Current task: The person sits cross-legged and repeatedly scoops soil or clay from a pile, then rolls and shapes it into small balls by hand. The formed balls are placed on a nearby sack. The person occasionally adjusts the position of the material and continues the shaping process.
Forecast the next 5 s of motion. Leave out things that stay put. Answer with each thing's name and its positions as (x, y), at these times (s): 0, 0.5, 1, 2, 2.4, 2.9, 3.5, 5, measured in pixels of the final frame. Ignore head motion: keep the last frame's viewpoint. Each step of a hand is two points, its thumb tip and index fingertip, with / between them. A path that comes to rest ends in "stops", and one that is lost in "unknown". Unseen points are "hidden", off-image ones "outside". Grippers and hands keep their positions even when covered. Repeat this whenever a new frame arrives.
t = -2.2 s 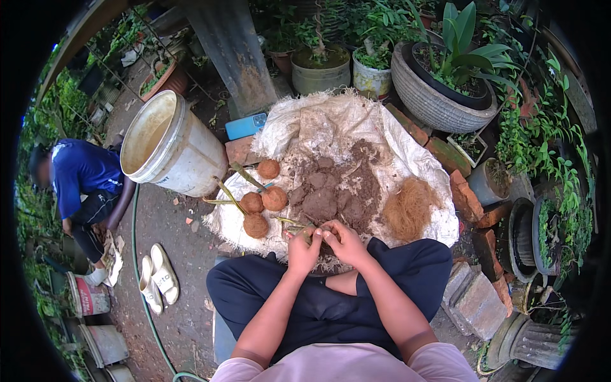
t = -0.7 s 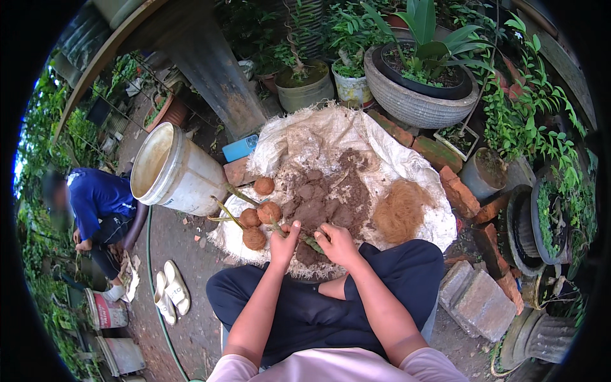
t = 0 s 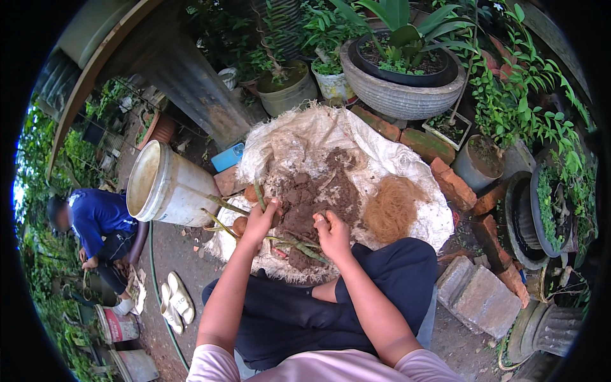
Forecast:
clay ball with green stem cutting: (273, 214) (268, 257) (272, 248) (277, 246) (279, 252) (287, 257) stops
left hand: (277, 203)/(277, 204) (258, 244)/(274, 247) (259, 237)/(276, 241) (262, 237)/(282, 235) (265, 239)/(283, 234) (275, 248)/(286, 236) (285, 249)/(294, 239) (288, 251)/(287, 239)
right hand: (317, 216)/(321, 224) (304, 233)/(316, 237) (312, 240)/(314, 236) (306, 246)/(305, 247) (276, 258)/(278, 240) (281, 252)/(286, 232) (281, 264)/(287, 238) (295, 256)/(291, 244)

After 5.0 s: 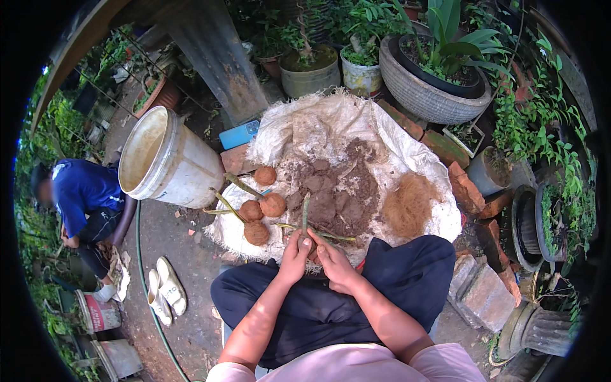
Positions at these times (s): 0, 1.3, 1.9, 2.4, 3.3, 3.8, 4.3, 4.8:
clay ball with green stem cutting: (307, 244) (296, 235) (309, 232) (306, 240) (322, 246) (323, 245) (325, 250) (321, 242)
left hand: (309, 240)/(305, 228) (279, 225)/(300, 222) (311, 233)/(309, 217) (306, 235)/(308, 220) (321, 248)/(325, 241) (325, 251)/(323, 241) (326, 255)/(323, 253) (319, 244)/(322, 236)
right hand: (319, 246)/(311, 233) (325, 234)/(319, 230) (319, 238)/(319, 219) (308, 253)/(303, 227) (326, 251)/(325, 236) (327, 240)/(323, 236) (326, 238)/(322, 239) (323, 241)/(321, 234)

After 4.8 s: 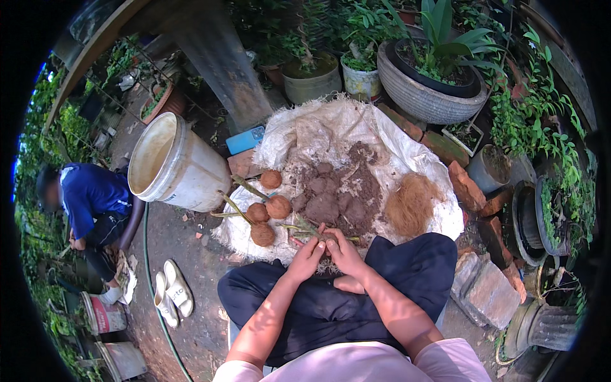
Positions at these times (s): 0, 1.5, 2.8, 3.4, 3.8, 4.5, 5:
clay ball with green stem cutting: (326, 242) (287, 230) (312, 239) (303, 237) (310, 241) (317, 252) (312, 250)
left hand: (323, 244)/(326, 236) (270, 220)/(291, 222) (319, 229)/(317, 233) (306, 223)/(310, 235) (314, 227)/(319, 223) (317, 231)/(325, 230) (307, 229)/(321, 234)
right hand: (328, 240)/(326, 234) (350, 211)/(349, 193) (325, 247)/(339, 246) (373, 223)/(380, 228) (345, 219)/(351, 197) (325, 242)/(322, 231) (334, 229)/(336, 226)

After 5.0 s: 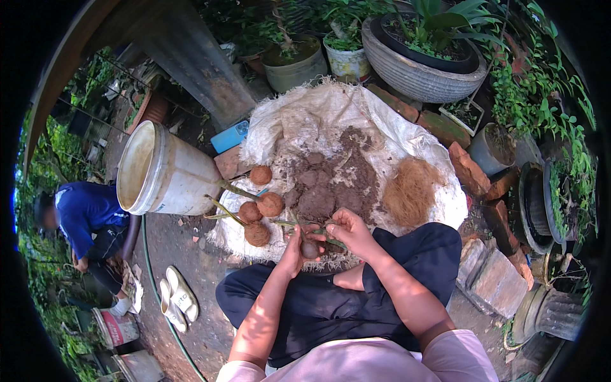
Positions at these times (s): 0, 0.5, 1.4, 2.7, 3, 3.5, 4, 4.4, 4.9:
clay ball with green stem cutting: (308, 247) (301, 234) (296, 237) (309, 237) (316, 237) (322, 242) (323, 238) (328, 234) (334, 233)
left hand: (301, 227)/(316, 229) (296, 225)/(303, 225) (281, 222)/(299, 227) (297, 225)/(314, 226) (305, 229)/(319, 228) (325, 245)/(320, 226) (321, 242)/(313, 218) (324, 243)/(311, 224) (317, 233)/(319, 226)
right hand: (329, 225)/(330, 222) (340, 209)/(343, 210) (331, 217)/(334, 217) (324, 232)/(323, 231) (316, 248)/(319, 230) (320, 237)/(331, 227) (325, 230)/(321, 231) (329, 227)/(323, 229) (326, 234)/(328, 232)

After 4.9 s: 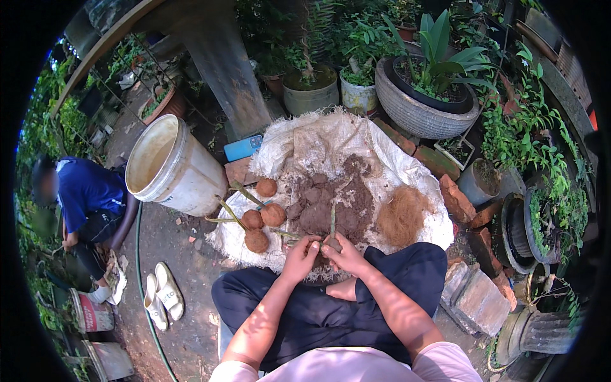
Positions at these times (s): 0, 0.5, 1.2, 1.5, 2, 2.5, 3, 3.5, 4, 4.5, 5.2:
clay ball with green stem cutting: (331, 245) (334, 249) (328, 253) (319, 246) (311, 244) (316, 246) (314, 252) (349, 254) (349, 251) (344, 253) (342, 254)
left hand: (316, 244)/(317, 239) (324, 245)/(329, 237) (324, 247)/(333, 245) (319, 245)/(321, 243) (306, 240)/(308, 239) (323, 248)/(312, 240) (318, 251)/(312, 241) (264, 234)/(246, 203) unknown
right hand: (324, 245)/(325, 245) (342, 236)/(332, 240) (332, 240)/(330, 229) (328, 242)/(321, 230) (317, 242)/(314, 229) (337, 242)/(327, 234) (337, 248)/(322, 241) (340, 248)/(340, 247) (340, 245)/(342, 243) (336, 247)/(338, 246) (332, 248)/(334, 247)

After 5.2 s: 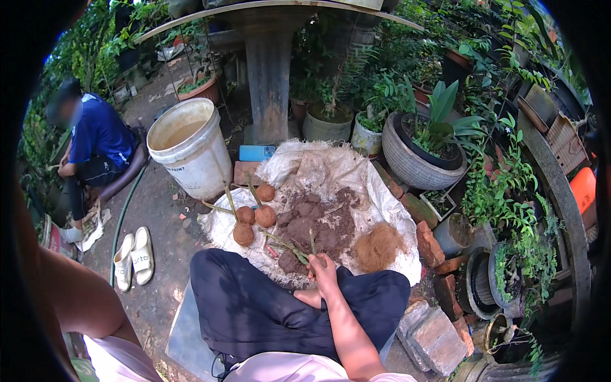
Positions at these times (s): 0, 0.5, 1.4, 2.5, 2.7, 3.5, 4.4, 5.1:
clay ball with green stem cutting: (317, 265) (317, 265) (322, 262) (285, 250) (293, 241) stops
right hand: (310, 256)/(311, 257) (309, 257)/(311, 257) (331, 253)/(321, 256) (321, 223)/(327, 214) (317, 223)/(325, 211) (313, 219)/(321, 215) (315, 221)/(317, 208) (327, 231)/(325, 213)

